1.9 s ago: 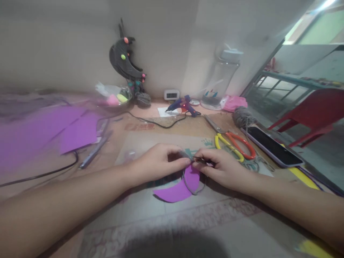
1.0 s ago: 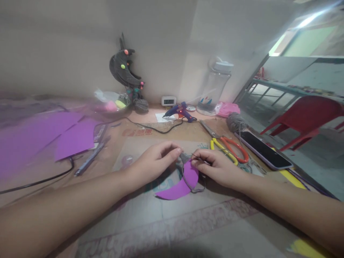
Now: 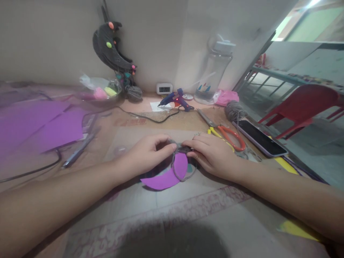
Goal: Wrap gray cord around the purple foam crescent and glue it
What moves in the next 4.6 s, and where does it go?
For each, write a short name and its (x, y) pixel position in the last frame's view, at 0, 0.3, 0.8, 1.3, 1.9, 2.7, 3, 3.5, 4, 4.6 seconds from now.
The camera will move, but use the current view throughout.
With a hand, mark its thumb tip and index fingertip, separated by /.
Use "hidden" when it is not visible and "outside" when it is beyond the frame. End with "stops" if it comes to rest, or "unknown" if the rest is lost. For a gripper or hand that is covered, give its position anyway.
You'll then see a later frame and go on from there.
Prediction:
purple foam crescent: (171, 178) (172, 182) (170, 178) (168, 182) (168, 181) (168, 183) (168, 185) (168, 181) (170, 183) (177, 175)
left hand: (176, 146)/(171, 155) (177, 147)/(171, 157) (176, 147)/(171, 155) (177, 150)/(174, 158) (177, 150)/(173, 157) (177, 152)/(175, 159) (178, 153)/(176, 161) (177, 151)/(174, 159) (178, 150)/(173, 159) (177, 141)/(179, 136)
right hand: (187, 154)/(184, 147) (187, 154)/(183, 148) (190, 151)/(184, 145) (189, 156)/(183, 150) (190, 157)/(183, 149) (189, 159)/(182, 151) (189, 158)/(182, 151) (189, 157)/(182, 150) (191, 154)/(184, 148) (187, 153)/(190, 158)

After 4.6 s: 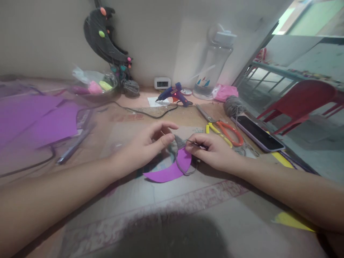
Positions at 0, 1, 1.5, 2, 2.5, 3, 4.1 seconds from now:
purple foam crescent: (175, 171) (204, 158) (203, 169) (203, 173) (202, 172) (201, 171) (198, 171)
left hand: (175, 137)/(177, 131) (175, 141)/(175, 145) (174, 140)/(175, 144) (175, 142)/(176, 146) (176, 143)/(175, 148) (175, 140)/(176, 145) (175, 140)/(175, 145)
right hand: (185, 149)/(188, 154) (188, 142)/(181, 140) (185, 149)/(180, 150) (183, 154)/(178, 150) (183, 154)/(179, 151) (186, 150)/(180, 148) (184, 154)/(180, 152)

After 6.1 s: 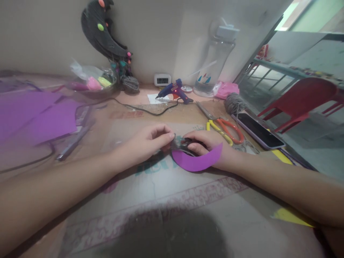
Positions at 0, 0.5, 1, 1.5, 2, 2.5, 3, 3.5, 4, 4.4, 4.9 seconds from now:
purple foam crescent: (198, 163) (189, 147) (185, 158) (185, 160) stops
gray cord: (177, 146) (172, 137) (176, 144) (175, 146) stops
left hand: (175, 136)/(171, 143) (170, 126)/(166, 134) (173, 133)/(170, 140) (175, 135)/(172, 143) stops
right hand: (185, 146)/(182, 144) (219, 112)/(210, 111) (186, 149)/(182, 140) (181, 153)/(181, 143) (181, 151)/(180, 144) (182, 153)/(180, 145) (181, 153)/(179, 143) (181, 151)/(179, 145) (181, 153)/(179, 143) (180, 154)/(179, 145) (180, 153)/(180, 146)

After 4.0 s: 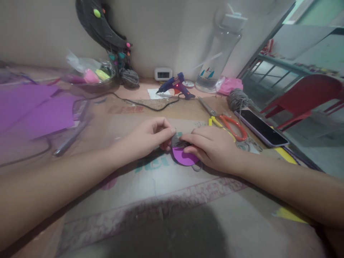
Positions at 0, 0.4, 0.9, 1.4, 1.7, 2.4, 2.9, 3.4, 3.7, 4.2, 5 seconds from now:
right hand: (183, 149)/(181, 139) (182, 151)/(181, 142) (182, 150)/(181, 143) (182, 151)/(181, 141) (182, 151)/(181, 142) (183, 152)/(181, 142) (181, 153)/(181, 143) (182, 154)/(185, 145) (183, 154)/(185, 146) (184, 148)/(183, 140) (180, 151)/(182, 143)

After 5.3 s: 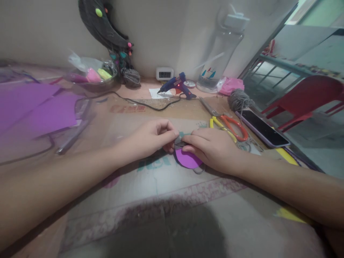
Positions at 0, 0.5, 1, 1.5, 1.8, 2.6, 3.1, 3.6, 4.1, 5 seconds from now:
purple foam crescent: (189, 159) (189, 159) (189, 159) (188, 159) (188, 160) (186, 147) (185, 147) (186, 145) (186, 146) (186, 148)
gray cord: (180, 144) (179, 143) (179, 143) (179, 144) (179, 144) (178, 135) stops
left hand: (179, 133)/(176, 140) (179, 133)/(176, 140) (179, 133)/(176, 140) (179, 133)/(176, 140) (179, 133)/(176, 140) (176, 126)/(173, 131) (183, 137)/(172, 146) (178, 123)/(176, 132) (174, 131)/(176, 141) (180, 136)/(175, 145)
right hand: (183, 148)/(183, 142) (183, 148)/(183, 141) (183, 150)/(184, 143) (182, 150)/(182, 142) (182, 151)/(184, 144) (187, 148)/(190, 139) (191, 143)/(193, 143) stops

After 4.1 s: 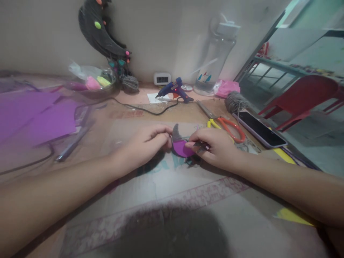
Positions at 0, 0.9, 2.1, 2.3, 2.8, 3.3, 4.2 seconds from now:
purple foam crescent: (183, 149) (183, 151) (185, 153) (190, 159) (191, 162) stops
left hand: (171, 135)/(173, 145) (177, 140)/(173, 149) (177, 140)/(174, 148) (177, 143)/(172, 150) (175, 141)/(169, 147) (175, 143)/(170, 149) (177, 143)/(170, 150)
right hand: (189, 146)/(190, 146) (189, 146)/(190, 147) (193, 150)/(191, 141) (205, 124)/(193, 123) (199, 121)/(187, 120) (186, 148)/(181, 136) (184, 147)/(179, 139)

